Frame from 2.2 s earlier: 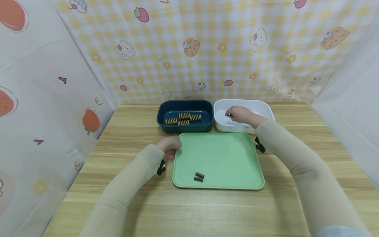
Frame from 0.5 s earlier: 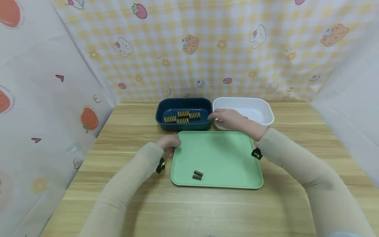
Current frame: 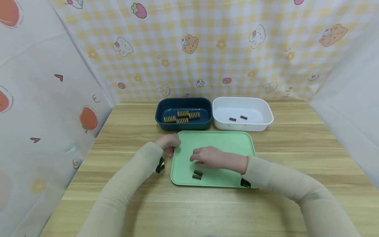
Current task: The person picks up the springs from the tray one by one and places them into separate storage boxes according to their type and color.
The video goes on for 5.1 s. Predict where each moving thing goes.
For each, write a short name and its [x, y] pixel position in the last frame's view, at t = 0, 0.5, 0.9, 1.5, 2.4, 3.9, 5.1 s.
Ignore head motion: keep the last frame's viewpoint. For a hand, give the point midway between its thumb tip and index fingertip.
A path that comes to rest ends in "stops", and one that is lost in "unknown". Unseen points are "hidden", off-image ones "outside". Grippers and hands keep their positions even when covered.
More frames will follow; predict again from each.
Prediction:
small brown spring: [198, 172] [197, 172] [197, 171] [197, 169] [202, 159] [223, 113] [244, 110]
right hand: [192, 164] [192, 171] [193, 173] [195, 172] [200, 162] [218, 116] [240, 112]

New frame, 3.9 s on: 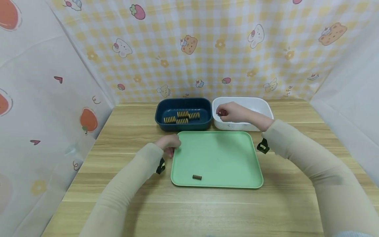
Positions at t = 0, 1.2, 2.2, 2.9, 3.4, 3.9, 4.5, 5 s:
small brown spring: [223, 113] [243, 110] [243, 118] stops
small brown spring: [197, 177] [197, 177] [197, 177] [197, 177] [196, 176] [195, 173] [195, 171] [196, 165]
right hand: [217, 116] [240, 112] [240, 114] [194, 149] [190, 174] [193, 176] [194, 175] [195, 168]

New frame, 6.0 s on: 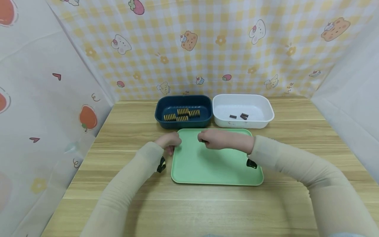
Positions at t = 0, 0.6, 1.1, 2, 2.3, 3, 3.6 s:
small brown spring: [204, 141] [210, 124] [219, 111] [243, 101] [247, 101] [237, 104] [233, 111]
right hand: [202, 143] [206, 127] [213, 112] [240, 102] [244, 103] [236, 106] [232, 113]

